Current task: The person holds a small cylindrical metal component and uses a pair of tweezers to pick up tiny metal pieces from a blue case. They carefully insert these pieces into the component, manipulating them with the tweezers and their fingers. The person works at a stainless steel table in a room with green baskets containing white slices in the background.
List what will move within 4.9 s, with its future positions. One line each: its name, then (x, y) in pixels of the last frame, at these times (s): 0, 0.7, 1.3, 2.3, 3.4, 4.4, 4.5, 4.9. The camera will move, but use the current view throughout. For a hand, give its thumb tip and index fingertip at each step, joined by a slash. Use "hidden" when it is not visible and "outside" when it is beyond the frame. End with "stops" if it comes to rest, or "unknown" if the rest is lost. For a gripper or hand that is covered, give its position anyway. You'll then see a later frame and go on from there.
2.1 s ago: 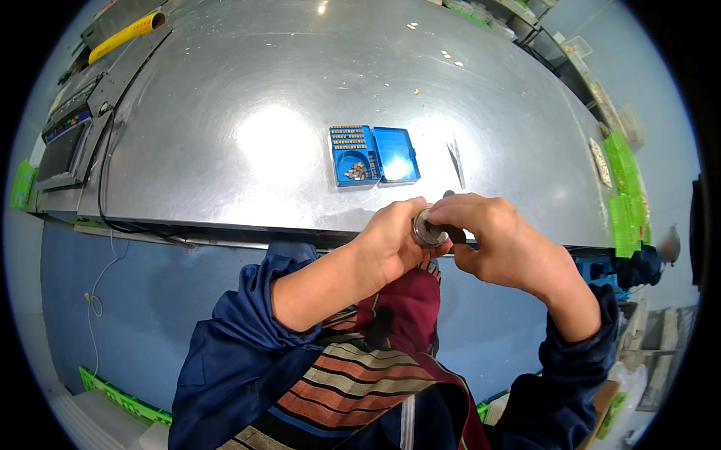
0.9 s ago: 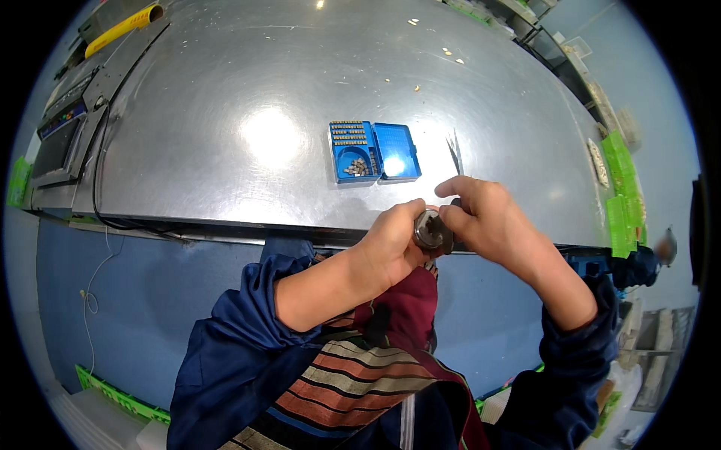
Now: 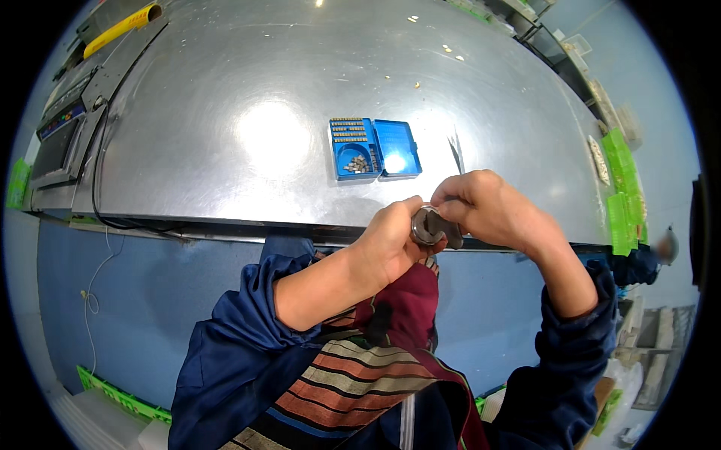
flat gray metal key tool: (446, 228) (436, 220) (440, 231) (438, 225) (438, 208) (428, 208) (430, 207) (427, 212)
left hand: (425, 201)/(444, 208) (420, 198)/(445, 207) (437, 208)/(453, 218) (417, 199)/(440, 206) (411, 198)/(433, 204) (411, 193)/(431, 204) (411, 195)/(430, 205) (416, 202)/(431, 210)
right hand: (450, 207)/(443, 202) (440, 199)/(440, 211) (457, 230)/(445, 219) (442, 208)/(440, 200) (439, 214)/(439, 200) (431, 223)/(445, 217) (430, 219)/(447, 214) (433, 223)/(438, 209)

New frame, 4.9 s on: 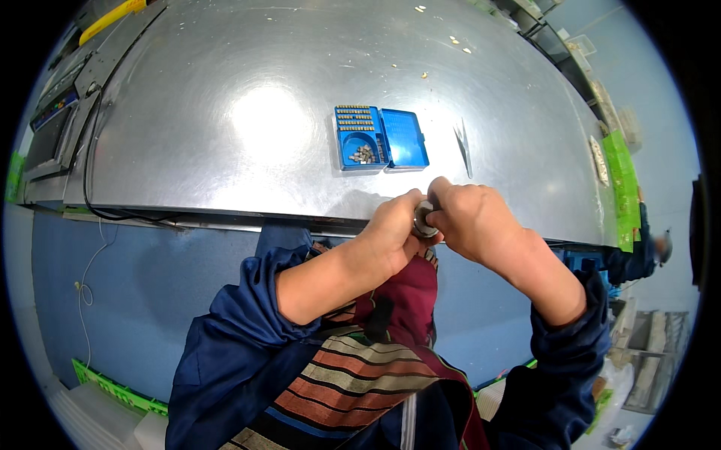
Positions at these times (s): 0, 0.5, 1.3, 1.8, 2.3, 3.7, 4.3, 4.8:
right hand: (441, 218)/(447, 204) (442, 200)/(448, 190) (459, 218)/(456, 204) (450, 213)/(449, 191) (435, 234)/(431, 204) (443, 211)/(448, 203) (443, 200)/(453, 207) (432, 220)/(439, 200)

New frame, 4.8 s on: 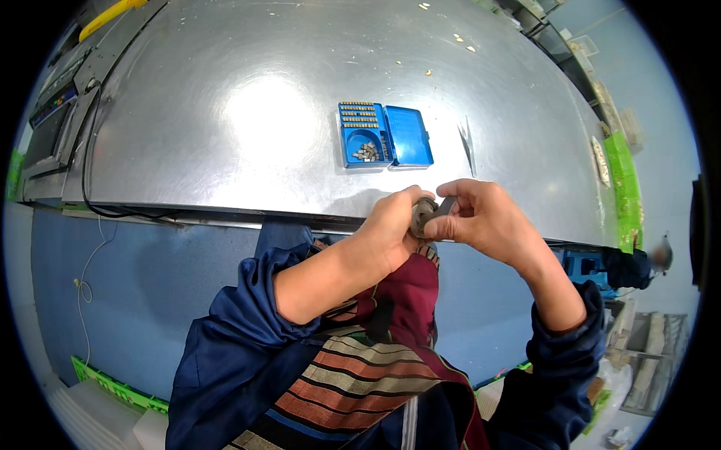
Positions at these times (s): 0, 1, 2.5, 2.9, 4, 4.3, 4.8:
left hand: (426, 191)/(444, 198) (419, 187)/(441, 197) (413, 183)/(433, 190) (411, 185)/(434, 189) (419, 187)/(441, 196) stops
right hand: (437, 219)/(444, 199) (454, 225)/(442, 200) (440, 207)/(441, 191) (432, 219)/(436, 200) (435, 185)/(437, 192) (439, 204)/(436, 195) (449, 199)/(444, 198)

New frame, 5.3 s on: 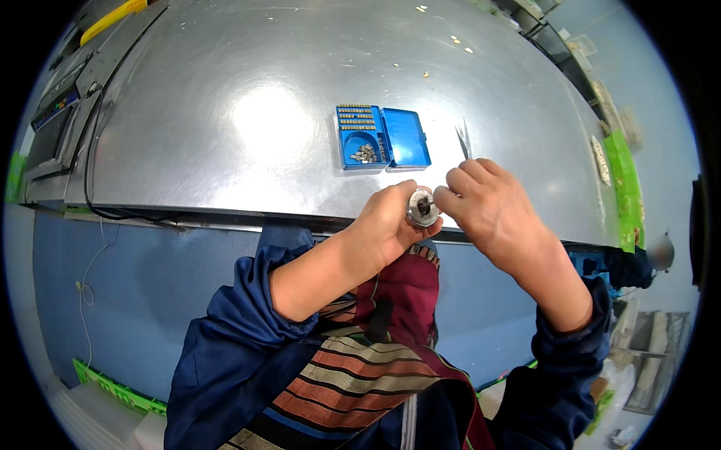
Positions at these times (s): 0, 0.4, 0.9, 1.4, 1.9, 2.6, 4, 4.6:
cylindrical metal component: (422, 207) (420, 210) (422, 209) (428, 215) (429, 218) (429, 226) (427, 226) (424, 230)
flat gray metal key tool: (427, 205) (422, 208) (425, 205) (433, 210) (437, 221) (438, 229) (449, 236) (436, 232)
left hand: (421, 186)/(432, 192) (415, 187)/(433, 194) (418, 186)/(438, 191) (426, 191)/(440, 198) (426, 192)/(441, 203) (429, 198)/(443, 213) stops
right hand: (455, 212)/(452, 205) (446, 236)/(444, 226) (448, 227)/(434, 210) (459, 228)/(448, 215) (459, 230)/(447, 216) (462, 239)/(450, 224) (469, 238)/(455, 218) (459, 239)/(450, 226)

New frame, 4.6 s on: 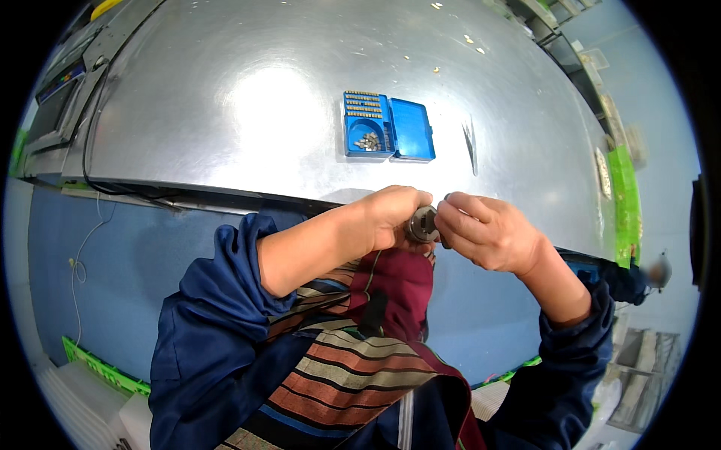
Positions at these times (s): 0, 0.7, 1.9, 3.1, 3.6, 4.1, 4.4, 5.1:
cylindrical metal component: (424, 224) (420, 226) (419, 212) (424, 202) (399, 167) (308, 104) (288, 109) (250, 142)
flat gray metal key tool: (436, 226) (425, 224) (441, 205) (442, 191) (404, 161) (298, 86) (272, 95) (250, 90)
left hand: (430, 196)/(440, 212) (440, 206)/(445, 219) (418, 188)/(434, 204) (422, 183)/(440, 195) (391, 138)/(416, 149) (306, 83)/(320, 86) (287, 80)/(305, 87) (233, 124)/(254, 124)
right hand: (459, 235)/(451, 220) (453, 231)/(445, 225) (429, 212)/(434, 204) (435, 193)/(440, 193) (404, 184)/(402, 161) (322, 93)/(307, 85) (301, 93)/(280, 85) (279, 104)/(272, 98)

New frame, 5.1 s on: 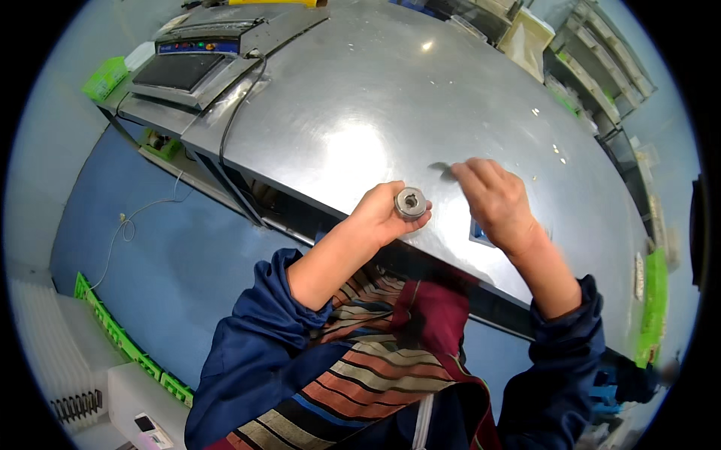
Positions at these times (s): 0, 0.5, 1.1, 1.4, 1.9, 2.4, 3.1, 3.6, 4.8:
cylindrical metal component: (410, 204) (389, 188) (414, 213) (394, 201) (367, 183) (409, 196) (435, 206) stops
flat gray metal key tool: (444, 171) (434, 173) (422, 176) (422, 176) (427, 189) (450, 236) (450, 195) (443, 205) (443, 197)
left hand: (402, 184)/(416, 190) (379, 166)/(400, 171) (416, 186)/(432, 196) (388, 179)/(406, 187) (354, 163)/(373, 166) (400, 175)/(416, 180) (429, 188)/(446, 190) stops
right hand: (465, 193)/(464, 187) (411, 200)/(405, 187) (428, 221)/(424, 213) (431, 189)/(429, 181) (412, 201)/(429, 184) (447, 243)/(445, 231) (454, 194)/(458, 197) (459, 211)/(453, 202) (462, 202)/(454, 193)

